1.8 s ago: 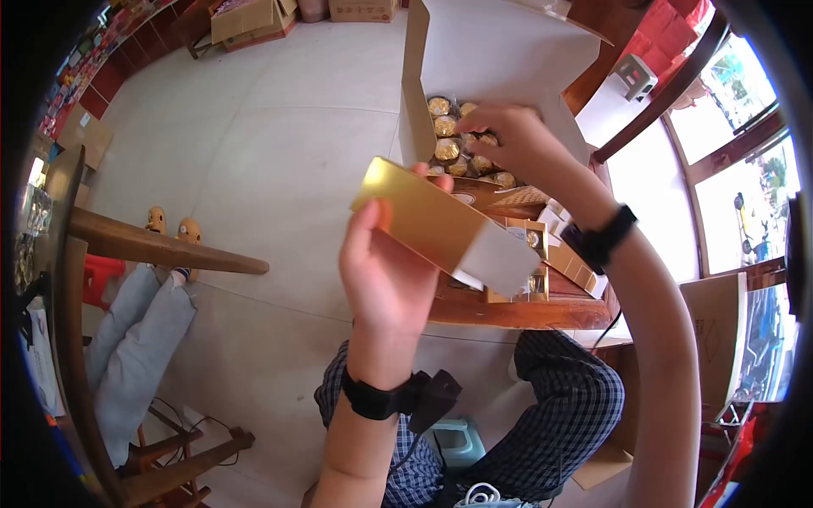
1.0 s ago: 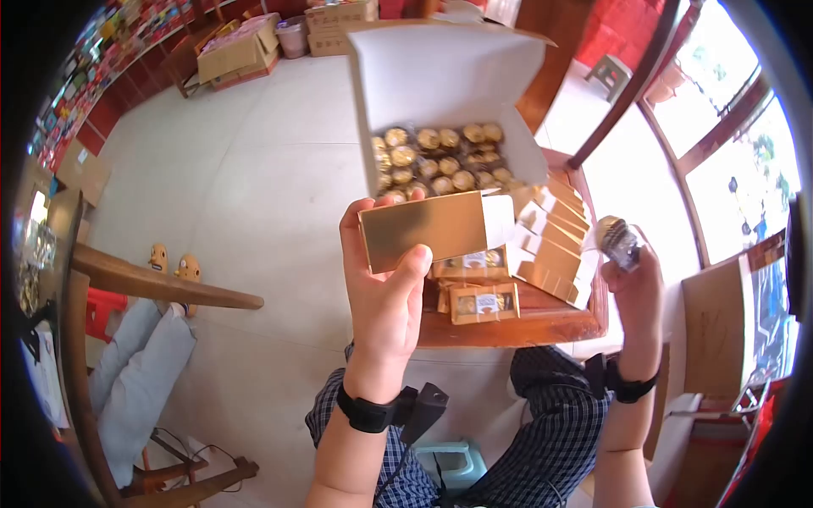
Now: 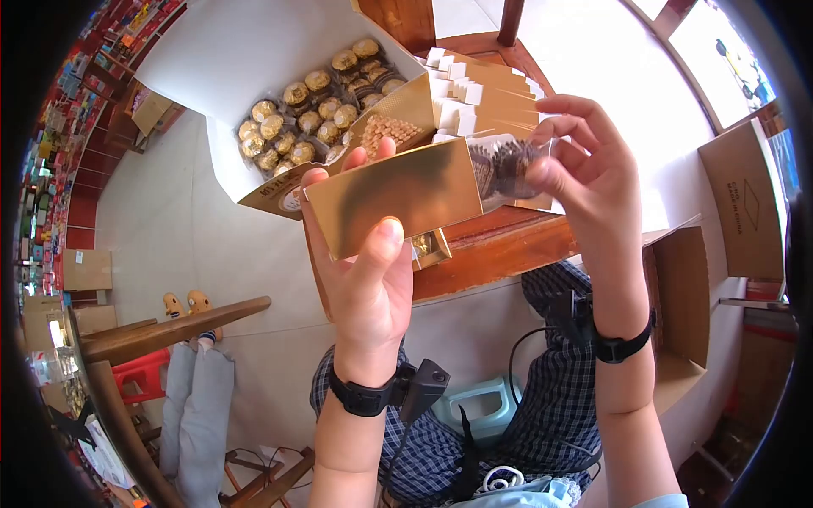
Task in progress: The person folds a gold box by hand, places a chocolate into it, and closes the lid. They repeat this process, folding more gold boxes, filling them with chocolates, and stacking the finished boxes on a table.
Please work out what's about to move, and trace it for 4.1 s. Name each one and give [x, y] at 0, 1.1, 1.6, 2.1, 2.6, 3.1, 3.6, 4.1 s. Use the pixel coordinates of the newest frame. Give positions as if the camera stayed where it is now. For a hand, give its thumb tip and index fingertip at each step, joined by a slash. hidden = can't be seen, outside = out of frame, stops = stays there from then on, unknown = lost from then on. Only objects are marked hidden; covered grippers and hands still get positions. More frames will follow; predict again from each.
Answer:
gold window box: [396, 197] [510, 286] [506, 284] [488, 257] [469, 218] [466, 225] [458, 240] [471, 251]
clear pack of chocolates: [498, 169] [490, 220] [486, 225] hidden hidden hidden hidden hidden
left hand: [392, 226]/[321, 157] [522, 255]/[541, 240] [520, 257]/[522, 253] [481, 217]/[492, 210] [394, 208]/[360, 153] [403, 208]/[403, 162] [404, 213]/[392, 178] [429, 224]/[422, 190]
right hand: [512, 162]/[528, 111] [495, 207]/[487, 173] [498, 224]/[484, 198] [511, 157]/[502, 120] [465, 191]/[452, 129] [463, 192]/[438, 156] [459, 202]/[447, 158] [474, 208]/[461, 177]

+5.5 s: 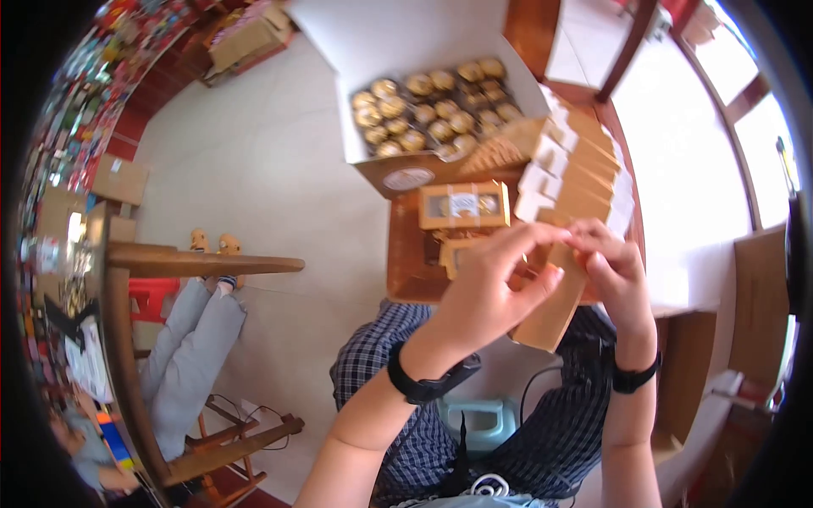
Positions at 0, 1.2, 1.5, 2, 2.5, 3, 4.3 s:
gold window box: [554, 295] [476, 243] stops
gold window box: hidden hidden hidden hidden hidden [584, 199] [595, 220]
gold window box: [565, 213] [565, 213] [565, 213] [565, 213] [576, 212] [581, 253] [581, 253]
left hand: [557, 268]/[562, 236] [552, 357]/[562, 348] [568, 349]/[582, 345] [598, 334]/[610, 330] [601, 328]/[612, 326] [575, 291]/[592, 291] [586, 299]/[598, 269]
right hand: [587, 257]/[565, 247] [520, 271]/[513, 217] [571, 240]/[588, 185] [581, 239]/[594, 191] [594, 220]/[608, 199] [613, 204]/[617, 183] [620, 206]/[611, 219]

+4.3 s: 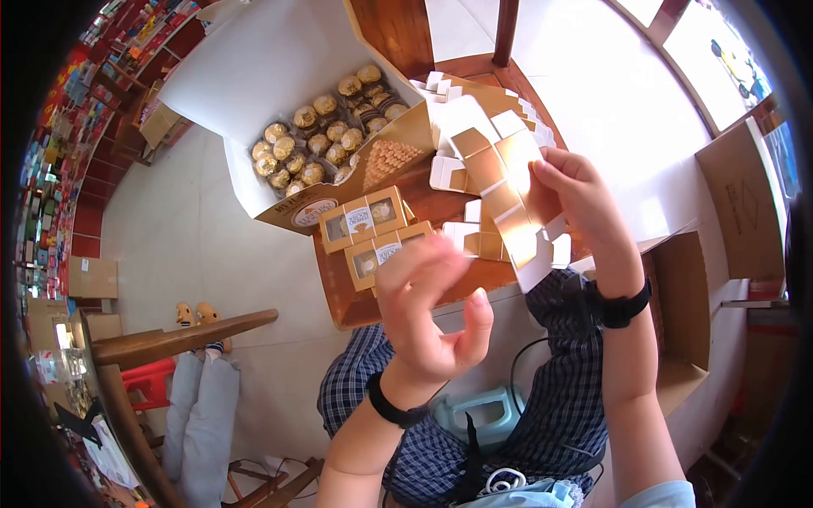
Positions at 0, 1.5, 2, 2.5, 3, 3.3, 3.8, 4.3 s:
gold window box: [506, 190] [498, 283] [494, 288] [481, 299] [390, 324] [327, 336] [294, 354] [320, 327]
left hand: [487, 290]/[475, 257] [531, 300]/[527, 261] [528, 300]/[528, 270] [518, 300]/[512, 263] [311, 408]/[381, 212] [267, 425]/[318, 218] [280, 481]/[265, 281] [288, 397]/[291, 283]
right hand: [529, 166]/[524, 183] [518, 297]/[484, 199] [513, 294]/[471, 210] [495, 290]/[477, 177] [459, 289]/[450, 246] [389, 382]/[390, 275] [321, 354]/[340, 297] [367, 375]/[358, 293]

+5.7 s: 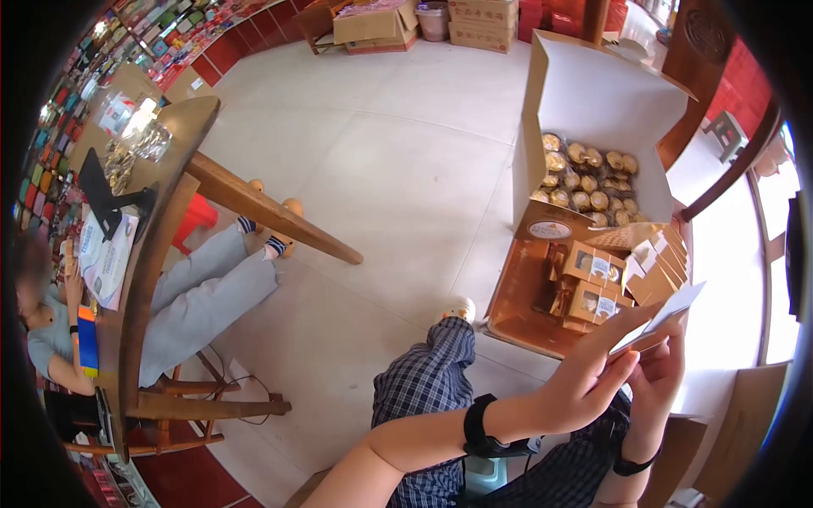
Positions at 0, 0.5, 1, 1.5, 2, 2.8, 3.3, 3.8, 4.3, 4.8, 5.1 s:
gold window box: [645, 333] [647, 343] [652, 360] [653, 366] [645, 366] [642, 378] [640, 381] [637, 382] [565, 243] [506, 198] [517, 201]
clear pack of chocolates: hidden hidden hidden hidden hidden hidden hidden hidden hidden [560, 152] [603, 149]
left hand: [635, 356]/[646, 304] [645, 333]/[645, 268] [652, 338]/[663, 312] [649, 340]/[655, 311] [645, 339]/[656, 322] [653, 364]/[663, 315] [650, 365]/[662, 331] [649, 361]/[657, 341] [522, 214]/[522, 191] [465, 204]/[460, 179] [463, 201]/[482, 194]
right hand: [621, 363]/[655, 315] [645, 355]/[676, 294] [664, 348]/[674, 317] [668, 350]/[670, 321] [664, 351]/[666, 331] [664, 338]/[663, 330] [663, 348]/[661, 349] [665, 372]/[661, 350] [671, 283]/[667, 250] [562, 178]/[557, 153] [620, 164]/[618, 139]

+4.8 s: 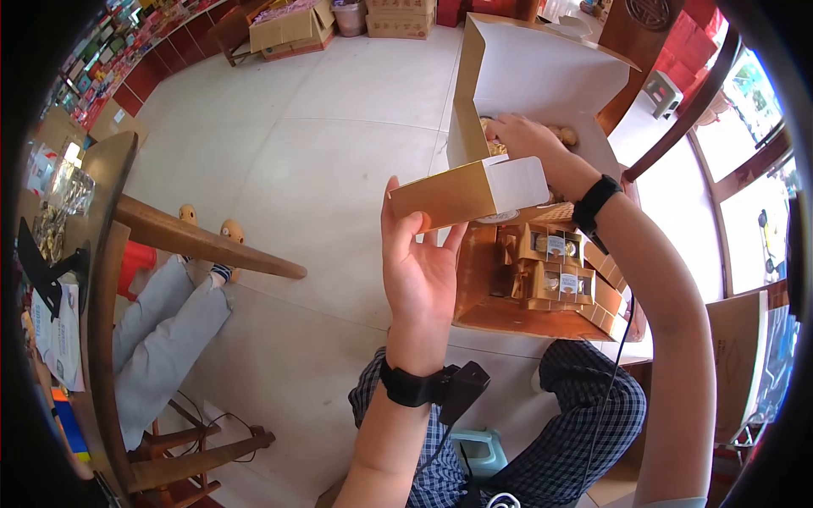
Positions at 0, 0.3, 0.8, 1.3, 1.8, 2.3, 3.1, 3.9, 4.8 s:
gold window box: [455, 194] [465, 196] [573, 243] [602, 277] [619, 277] [612, 265] [633, 303] [620, 305] [616, 313]
clear pack of chocolates: [498, 135] [545, 129] [645, 256] [655, 282] [661, 271] hidden hidden hidden hidden
left hand: [413, 209]/[401, 181] [410, 206]/[428, 193] [556, 233]/[552, 212] [596, 262]/[594, 243] [608, 278]/[612, 257] [611, 273]/[599, 258] [634, 287]/[637, 246] [617, 281]/[617, 258] [616, 293]/[618, 268]
right hand: [503, 160]/[495, 136] [565, 141]/[560, 116] [671, 263]/[656, 249] [672, 267]/[666, 261] [666, 274]/[673, 259] [667, 276]/[678, 247] [647, 287]/[648, 254] [639, 283]/[635, 261] [626, 279]/[622, 274]

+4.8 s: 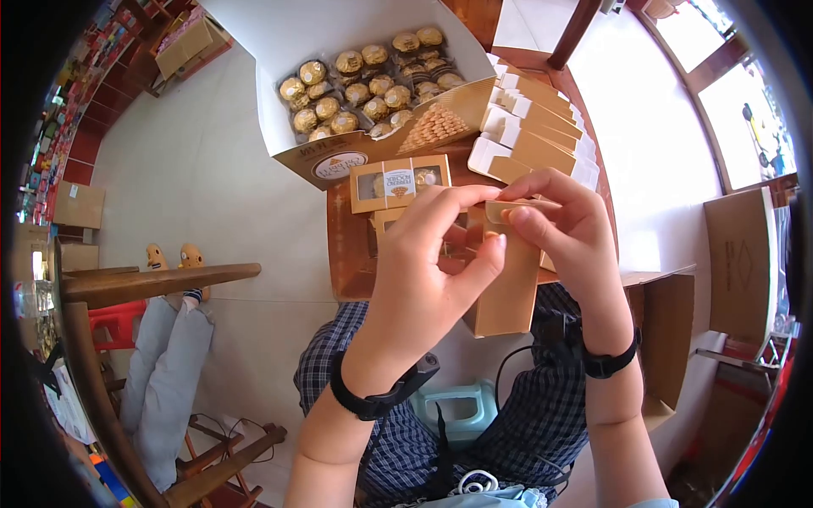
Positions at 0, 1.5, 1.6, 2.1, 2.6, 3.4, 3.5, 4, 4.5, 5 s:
gold window box: [506, 269] [428, 160] [415, 170] [409, 164] stops
gold window box: [536, 243] [536, 243] [536, 243] [536, 243] [528, 228] [540, 220] [571, 209] [514, 250] [519, 251] [541, 268]
flat gold box blank: hidden hidden hidden hidden hidden [548, 254] [501, 235] stops
left hand: [493, 238]/[489, 194] [469, 240]/[489, 215] [453, 241]/[480, 223] [444, 263]/[462, 265] [498, 253]/[516, 255] [506, 258]/[520, 250] [526, 266]/[530, 224] [554, 256]/[563, 209] [560, 272]/[561, 231] [586, 323]/[567, 252]
right hand: [509, 210]/[509, 201] [470, 209]/[475, 137] [461, 198]/[453, 131] [519, 240]/[531, 191] [522, 253]/[540, 201] [556, 212]/[559, 188] [586, 188]/[583, 173] [558, 233]/[588, 179] [541, 242]/[555, 173] [539, 261]/[534, 187]

